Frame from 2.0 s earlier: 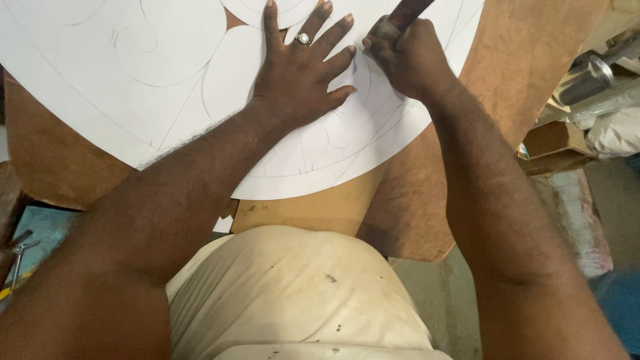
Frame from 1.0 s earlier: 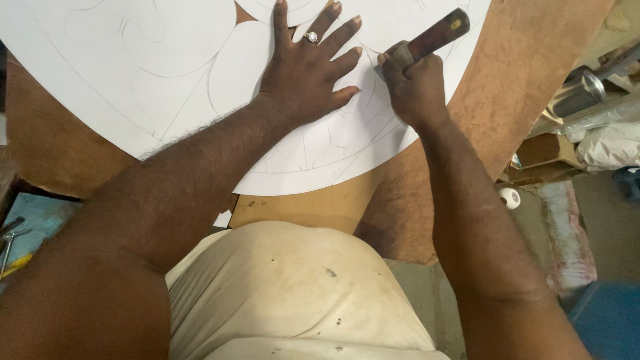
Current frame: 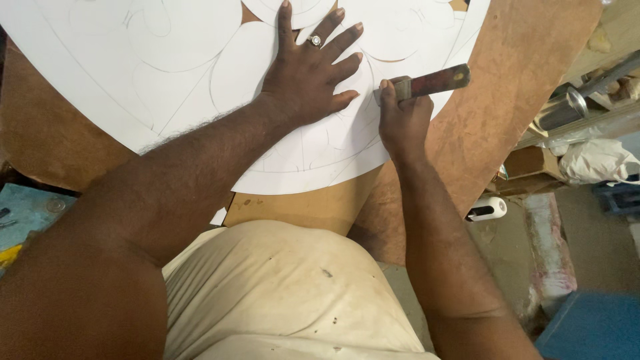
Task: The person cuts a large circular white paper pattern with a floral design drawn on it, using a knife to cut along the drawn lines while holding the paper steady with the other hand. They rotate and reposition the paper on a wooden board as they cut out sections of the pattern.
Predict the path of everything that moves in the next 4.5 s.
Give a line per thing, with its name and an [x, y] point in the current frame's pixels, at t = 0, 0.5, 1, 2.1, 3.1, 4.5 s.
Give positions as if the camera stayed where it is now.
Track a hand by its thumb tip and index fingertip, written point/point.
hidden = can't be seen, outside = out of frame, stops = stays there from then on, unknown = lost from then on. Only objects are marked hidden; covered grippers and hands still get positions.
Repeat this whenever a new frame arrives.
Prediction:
large round white paper pattern: [250, 58] [250, 55] [256, 8] outside outside outside
knife with reddish-brown handle: [422, 86] [423, 95] [423, 109] [411, 121] [414, 118] [447, 156]
left hand: [354, 96]/[352, 58] [354, 95]/[352, 57] [352, 99]/[359, 61] [365, 77]/[372, 79] [360, 80]/[364, 83] [371, 100]/[363, 92]
right hand: [385, 84]/[382, 91] [385, 90]/[378, 103] [388, 92]/[382, 97] [380, 101]/[379, 100] [385, 98]/[379, 98] [436, 131]/[419, 128]

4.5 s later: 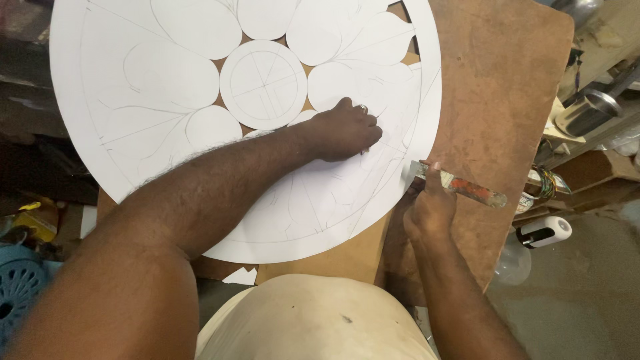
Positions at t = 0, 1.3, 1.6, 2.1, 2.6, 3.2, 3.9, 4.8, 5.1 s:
large round white paper pattern: [260, 92] [257, 107] [259, 105] [337, 56] [313, 45] [320, 38] [326, 53] [320, 77] [315, 79]
knife with reddish-brown handle: [456, 185] [469, 166] [465, 155] [421, 202] [443, 163] [393, 157] [389, 154] [340, 116] [339, 116]
left hand: [366, 150]/[357, 144] [353, 253]/[370, 247] [344, 220]/[350, 179] [331, 182]/[337, 141] [320, 183]/[329, 131] [306, 153]/[296, 112] [304, 167]/[290, 112] [301, 170]/[285, 124] [300, 170]/[286, 127]
right hand: [437, 164]/[421, 164] [441, 152]/[428, 154] [433, 146]/[421, 149] [395, 202]/[385, 208] [416, 159]/[406, 164] [371, 151]/[363, 155] [360, 148]/[355, 150] [309, 115]/[311, 119] [310, 114]/[308, 121]

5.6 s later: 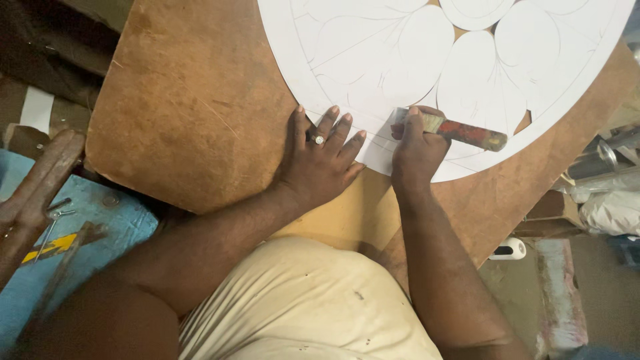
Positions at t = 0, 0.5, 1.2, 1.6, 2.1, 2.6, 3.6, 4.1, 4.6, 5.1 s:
large round white paper pattern: [440, 60] [456, 41] [465, 15] outside [474, 2] [479, 3] [482, 19] [508, 93] [523, 177] [519, 174]
knife with reddish-brown handle: [448, 128] [496, 175] [505, 218] [514, 218] [519, 211] [529, 217] [638, 219] [494, 275] [485, 256] [486, 135]
left hand: [360, 167]/[359, 134] [361, 168]/[361, 134] [366, 175]/[370, 142] [367, 178]/[371, 145] [367, 179]/[370, 146] [367, 179]/[368, 146] [366, 180]/[370, 142] [365, 181]/[363, 141] [399, 148]/[410, 103] [398, 148]/[410, 101]
right hand: [414, 111]/[408, 113] [477, 151]/[469, 147] [500, 196]/[484, 189] [512, 197]/[496, 185] [501, 186]/[486, 180] [509, 194]/[491, 187] [624, 198]/[598, 182] [475, 261]/[458, 258] [458, 248]/[441, 251] [451, 120]/[441, 126]

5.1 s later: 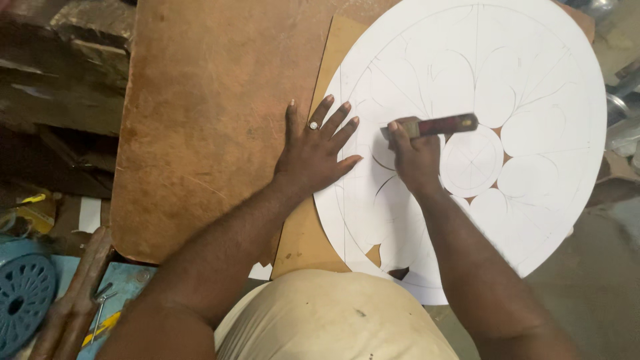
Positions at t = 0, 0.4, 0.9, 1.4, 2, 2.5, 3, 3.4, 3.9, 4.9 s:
large round white paper pattern: [468, 152] [459, 151] [458, 147] [460, 145] [456, 146] [454, 146] [456, 145] [462, 147] [464, 153] [510, 78]
knife with reddish-brown handle: [430, 127] [422, 115] [415, 109] [418, 110] [415, 109] [407, 106] [407, 112] [405, 115] [517, 201] [522, 162]
left hand: [357, 160]/[353, 119] [354, 159]/[351, 118] [354, 159]/[350, 117] [355, 160]/[351, 118] [356, 159]/[351, 116] [354, 159]/[350, 118] [356, 159]/[351, 118] [355, 159]/[352, 117] [358, 154]/[364, 118] [369, 184]/[370, 136]
right hand: [393, 124]/[391, 131] [388, 114]/[387, 122] [384, 115]/[384, 121] [386, 118]/[386, 127] [379, 113]/[378, 120] [375, 113]/[375, 121] [377, 124]/[379, 130] [377, 125]/[378, 130] [491, 181]/[484, 181] outside

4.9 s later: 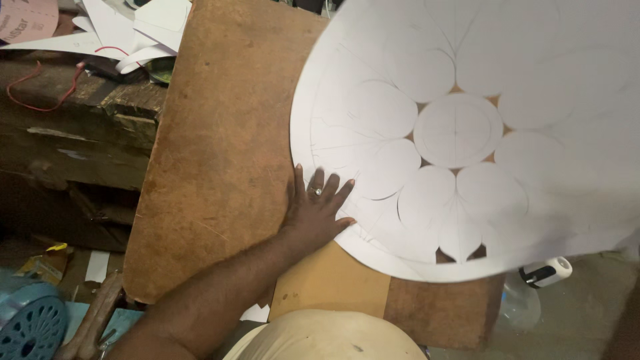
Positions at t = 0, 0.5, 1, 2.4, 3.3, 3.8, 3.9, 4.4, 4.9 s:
large round white paper pattern: [458, 130] [422, 124] [406, 137] [412, 157] [409, 143] [407, 113] [409, 109] [372, 96] [370, 96]
knife with reddish-brown handle: [481, 198] [477, 177] [392, 159] [386, 159] [389, 164] [415, 169] [418, 187] [399, 192] [414, 175]
left hand: [351, 222]/[350, 180] [352, 217]/[349, 171] [351, 215]/[346, 170] [352, 215]/[347, 169] [351, 215]/[346, 169] [351, 214]/[346, 168] [352, 213]/[345, 168] [355, 219]/[350, 178] [358, 210]/[359, 174]
right hand: outside [437, 164]/[436, 162] [364, 164]/[367, 171] [361, 168]/[364, 174] [367, 177]/[367, 176] [384, 169]/[384, 171] [388, 179]/[385, 177] [375, 179]/[374, 173] [384, 167]/[382, 165]

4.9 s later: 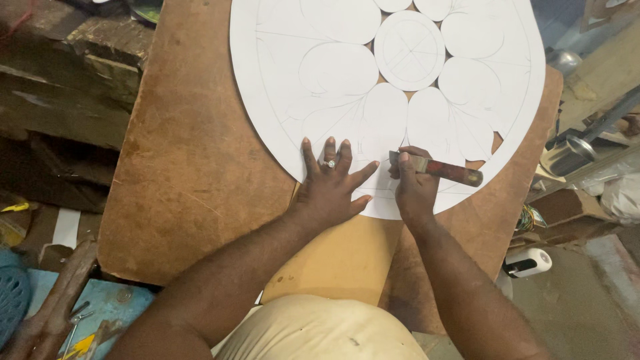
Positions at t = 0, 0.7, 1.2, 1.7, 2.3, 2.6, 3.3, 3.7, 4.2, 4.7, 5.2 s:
large round white paper pattern: [400, 72] [393, 103] [393, 107] [394, 120] [396, 131] [396, 135] [400, 143] [400, 145] [401, 148] stops
knife with reddish-brown handle: [435, 168] [424, 166] [423, 165] [423, 162] [420, 161] [420, 161] [417, 164] [415, 166] stops
left hand: [369, 200]/[375, 161] [361, 206]/[363, 162] [360, 208]/[360, 160] stops
right hand: [404, 155]/[399, 152] [392, 162]/[383, 174] [391, 161]/[385, 164] [389, 158]/[384, 162] [387, 159]/[385, 163] [386, 160]/[383, 163] [382, 163]/[381, 167] [380, 167]/[380, 170] [382, 171]/[383, 173] [382, 173]/[382, 175] [389, 178]/[385, 176]

